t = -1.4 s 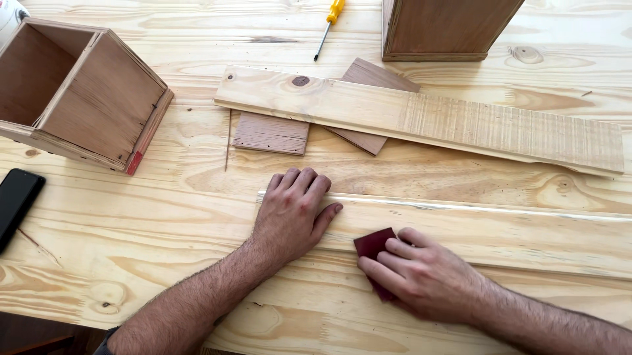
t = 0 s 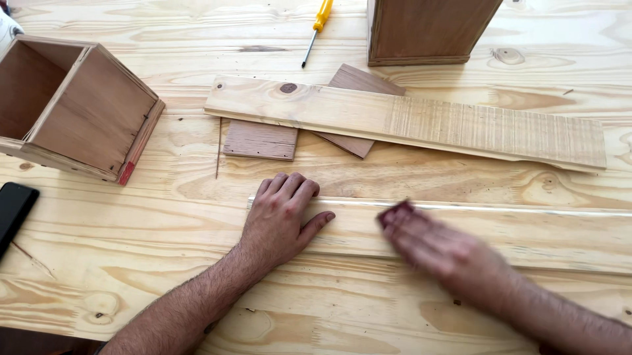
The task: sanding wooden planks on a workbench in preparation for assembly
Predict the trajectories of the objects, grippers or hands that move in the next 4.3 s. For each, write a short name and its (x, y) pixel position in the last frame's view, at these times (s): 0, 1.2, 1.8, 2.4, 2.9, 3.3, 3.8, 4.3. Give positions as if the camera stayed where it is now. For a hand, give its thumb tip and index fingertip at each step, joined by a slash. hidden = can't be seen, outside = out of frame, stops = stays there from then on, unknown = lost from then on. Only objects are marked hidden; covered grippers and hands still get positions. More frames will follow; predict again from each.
dark red sandpaper: (397, 219) (398, 218) (391, 231) (387, 239) (396, 222) (384, 253) (406, 212) (400, 214)
smooth pine plank: (456, 234) (444, 225) (440, 225) (443, 225) (413, 226) stops
left hand: (335, 213)/(315, 200) (342, 232)/(325, 192) (341, 250)/(333, 190) (341, 248)/(333, 188) (336, 243)/(327, 185) (336, 241)/(330, 191) (336, 243)/(330, 189) (333, 247)/(330, 188)
right hand: (423, 249)/(385, 232) (408, 248)/(384, 229) (407, 263)/(382, 244) (402, 274)/(377, 256) (408, 256)/(383, 237) (398, 286)/(372, 264) (416, 233)/(393, 218) (415, 245)/(387, 226)

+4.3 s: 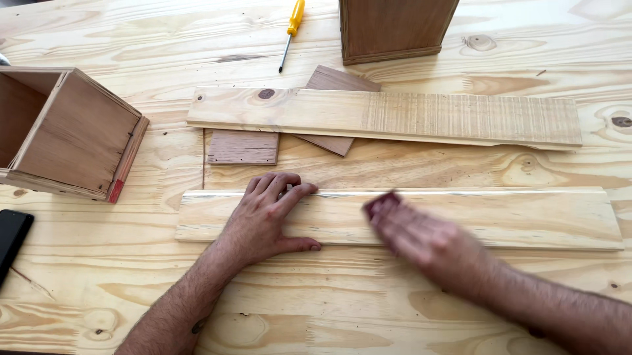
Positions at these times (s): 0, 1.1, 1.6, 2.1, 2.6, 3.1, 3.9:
dark red sandpaper: (383, 209) (387, 208) (381, 219) (391, 200) (373, 224) (376, 227) (385, 206)
smooth pine plank: (397, 217) (368, 221) (361, 222) (335, 217) (335, 218) (336, 218) (313, 213)
left hand: (321, 246)/(314, 189) (316, 255)/(306, 194) (309, 254)/(299, 195) (309, 246)/(297, 189) (308, 246)/(298, 190) (307, 246)/(299, 192) (302, 245)/(294, 186)
right hand: (401, 238)/(371, 221) (408, 239)/(376, 222) (403, 248)/(372, 234) (403, 219)/(379, 206) (388, 255)/(364, 238) (391, 261)/(366, 246) (406, 233)/(374, 215)

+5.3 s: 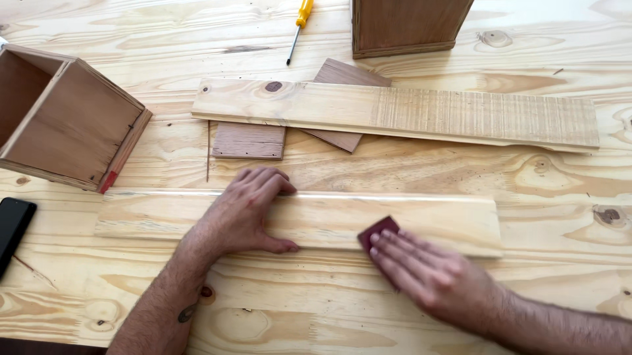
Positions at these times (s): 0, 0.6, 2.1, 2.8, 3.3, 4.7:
dark red sandpaper: (380, 239) (378, 227) (511, 212) (435, 209) (472, 208) outside
smooth pine plank: (298, 222) (269, 204) (330, 214) (340, 211) (345, 214) (407, 273)
open wooden box with red corner mark: (63, 117) (47, 110) stops
left hand: (297, 249)/(289, 196) (304, 242)/(294, 174) (387, 232)/(363, 203) (389, 227)/(376, 198) (400, 233)/(370, 206) outside/(449, 262)
right hand: (398, 273)/(373, 254) (396, 260)/(370, 243) (507, 231)/(503, 189) (438, 244)/(416, 214) (491, 254)/(462, 212) outside

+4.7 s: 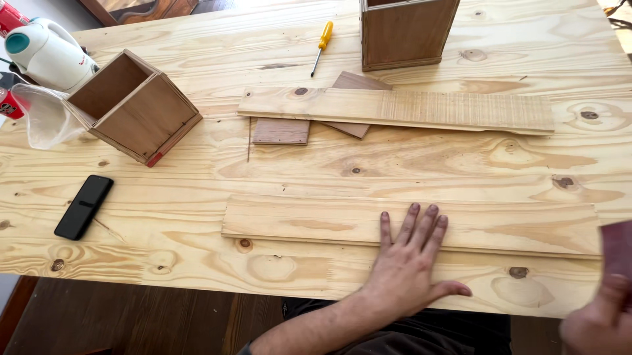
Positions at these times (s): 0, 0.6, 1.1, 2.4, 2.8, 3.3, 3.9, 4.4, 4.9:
dark red sandpaper: (617, 251) (374, 229) (392, 225) (395, 199) (381, 220) (399, 199) (422, 189) (422, 202) (434, 225)
left hand: (470, 292)/(444, 217) (342, 239)/(329, 195) stops
right hand: (623, 275)/(618, 288) (376, 263)/(351, 228) (387, 267)/(375, 225) (377, 226)/(386, 216) (367, 253)/(372, 244) (391, 227)/(391, 221) (409, 221)/(412, 212) (407, 231)/(412, 224) (413, 252)/(426, 251)

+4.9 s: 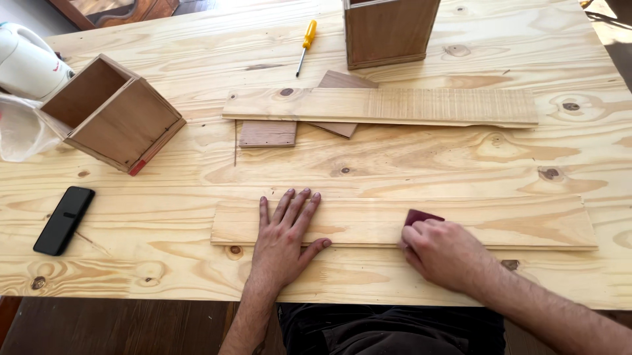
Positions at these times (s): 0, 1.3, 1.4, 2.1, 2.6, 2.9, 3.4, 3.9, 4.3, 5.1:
dark red sandpaper: (422, 221) (537, 205) (522, 221) (569, 201) (515, 204) (497, 199) (455, 223) (454, 210) (433, 232) (442, 211)
smooth pine plank: (401, 223) (386, 220) (389, 221) (386, 218) (390, 222) (390, 222) (397, 225) (419, 227) (444, 231) (444, 232)
left hand: (331, 240)/(318, 196) (331, 240)/(319, 195) (331, 241)/(320, 194) (331, 240)/(320, 194) (332, 242)/(319, 196) (331, 241)/(318, 196) (332, 241)/(322, 196) (354, 247)/(341, 199) (383, 250)/(368, 201) (383, 249)/(369, 201)
right hand: (402, 249)/(415, 248) (513, 219)/(519, 234) (500, 239)/(518, 252) (545, 205)/(561, 227) (495, 215)/(510, 238) (482, 212)/(500, 237) (441, 247)/(460, 254) (445, 233)/(455, 242) (422, 256)/(443, 264) (431, 233)/(451, 243)

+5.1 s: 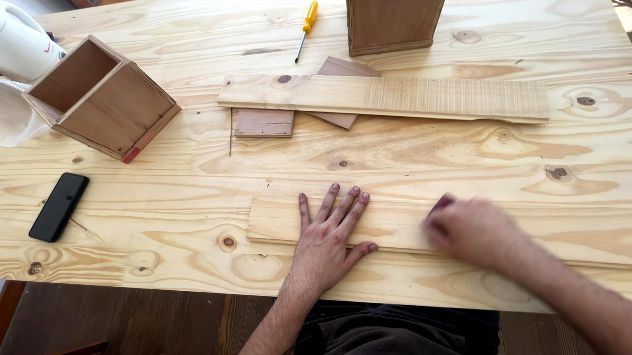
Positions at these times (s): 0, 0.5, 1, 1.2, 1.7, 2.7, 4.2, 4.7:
dark red sandpaper: (441, 207) (443, 193) (411, 222) (405, 227) (417, 195) (385, 189) (343, 201) (329, 220)
smooth pine plank: (442, 229) (438, 228) (438, 229) (437, 229) (437, 226) (436, 221) (430, 216) (430, 217)
left hand: (378, 245)/(366, 195) (378, 247)/(367, 196) (379, 248)/(367, 196) (379, 248)/(366, 195) (342, 243)/(331, 201) (307, 303)/(269, 232) (308, 298)/(267, 232) (308, 297)/(266, 233)
right hand: (429, 229)/(450, 241) (427, 213)/(447, 220) (400, 249)/(420, 250) (396, 261)/(414, 260) (403, 206)/(427, 221) (378, 209)/(391, 217) (335, 217)/(356, 225) (320, 246)/(340, 253)

